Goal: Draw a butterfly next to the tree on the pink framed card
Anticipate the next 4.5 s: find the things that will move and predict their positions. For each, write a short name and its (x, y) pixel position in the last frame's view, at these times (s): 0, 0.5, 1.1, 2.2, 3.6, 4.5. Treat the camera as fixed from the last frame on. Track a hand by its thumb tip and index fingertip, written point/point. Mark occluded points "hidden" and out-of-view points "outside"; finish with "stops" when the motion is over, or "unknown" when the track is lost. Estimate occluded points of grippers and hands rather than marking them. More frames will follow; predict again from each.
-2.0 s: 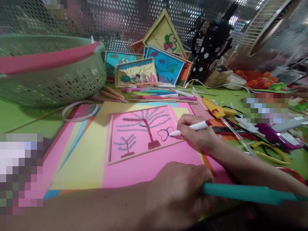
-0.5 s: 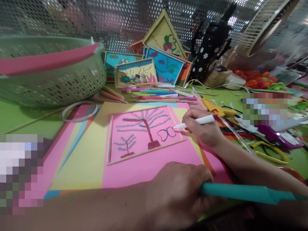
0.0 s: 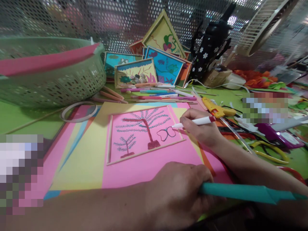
white marker with dark red end: (194, 123) (192, 124) (191, 125) (185, 128) (191, 123) (190, 123)
right hand: (180, 119)/(184, 126) (178, 121)/(182, 127) (177, 122)/(181, 128) (172, 126)/(174, 131) (177, 119)/(180, 126) (176, 120)/(179, 127)

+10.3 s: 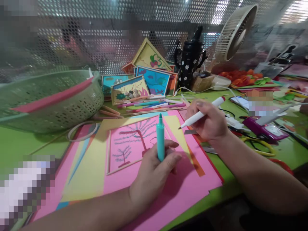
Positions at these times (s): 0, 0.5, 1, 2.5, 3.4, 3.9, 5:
white marker with dark red end: (202, 113) (198, 129) (185, 133) (176, 102) (172, 114) stops
teal marker: (160, 138) (164, 139) (160, 142) (169, 96) (166, 111) stops
left hand: (182, 149)/(176, 147) (180, 154)/(172, 144) (174, 151)/(167, 148) (200, 226)/(201, 196) (201, 206)/(199, 194) (203, 194)/(197, 182) (199, 200)/(201, 194)
right hand: (193, 103)/(196, 117) (179, 129)/(188, 137) (169, 132)/(175, 142) (169, 107)/(168, 105) (159, 98)/(159, 98) (155, 100)/(156, 96) (161, 97)/(161, 94)

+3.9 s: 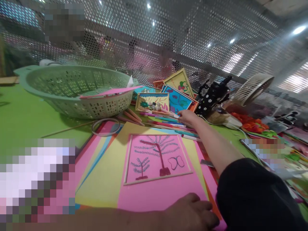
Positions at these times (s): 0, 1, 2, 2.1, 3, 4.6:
white marker with green end: hidden (182, 114) outside outside (212, 169) (201, 159)
left hand: outside/(211, 226) outside outside outside outside outside
right hand: (175, 118)/(176, 115) (182, 118)/(183, 115) outside outside (198, 183)/(208, 162) (192, 155)/(193, 159)

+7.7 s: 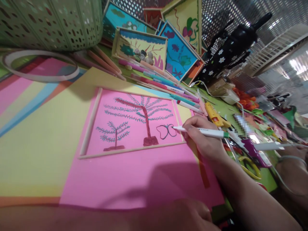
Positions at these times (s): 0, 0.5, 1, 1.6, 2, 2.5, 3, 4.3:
white marker with green end: (201, 132) (201, 140) (199, 134) (181, 127) (113, 69) (96, 61) stops
right hand: (184, 127)/(184, 132) (183, 137)/(182, 139) (183, 133)/(183, 135) (176, 128)/(166, 109) (109, 62)/(102, 37) (199, 87)/(192, 85) (183, 95)/(185, 91) (230, 119)/(212, 119)

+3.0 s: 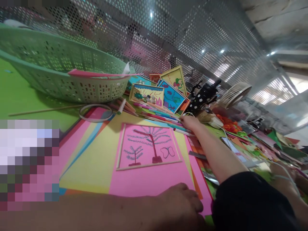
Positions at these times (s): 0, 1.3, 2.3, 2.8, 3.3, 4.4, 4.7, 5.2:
white marker with bright red end: hidden (205, 143) (210, 151) (211, 151) (216, 143) (214, 144) (234, 157) (230, 164)
left hand: outside/(191, 223) outside/(194, 229) (213, 172)/(203, 188) (211, 165)/(204, 193) (221, 206)/(217, 214) (230, 206)/(201, 213) (211, 187)/(194, 194) (204, 181)/(193, 186)
right hand: (178, 124)/(178, 120) (197, 142)/(192, 142) (201, 154)/(202, 162) (205, 146)/(202, 160) (213, 137)/(207, 147) (207, 134)/(201, 140) (231, 151)/(220, 164) (214, 164)/(214, 173)

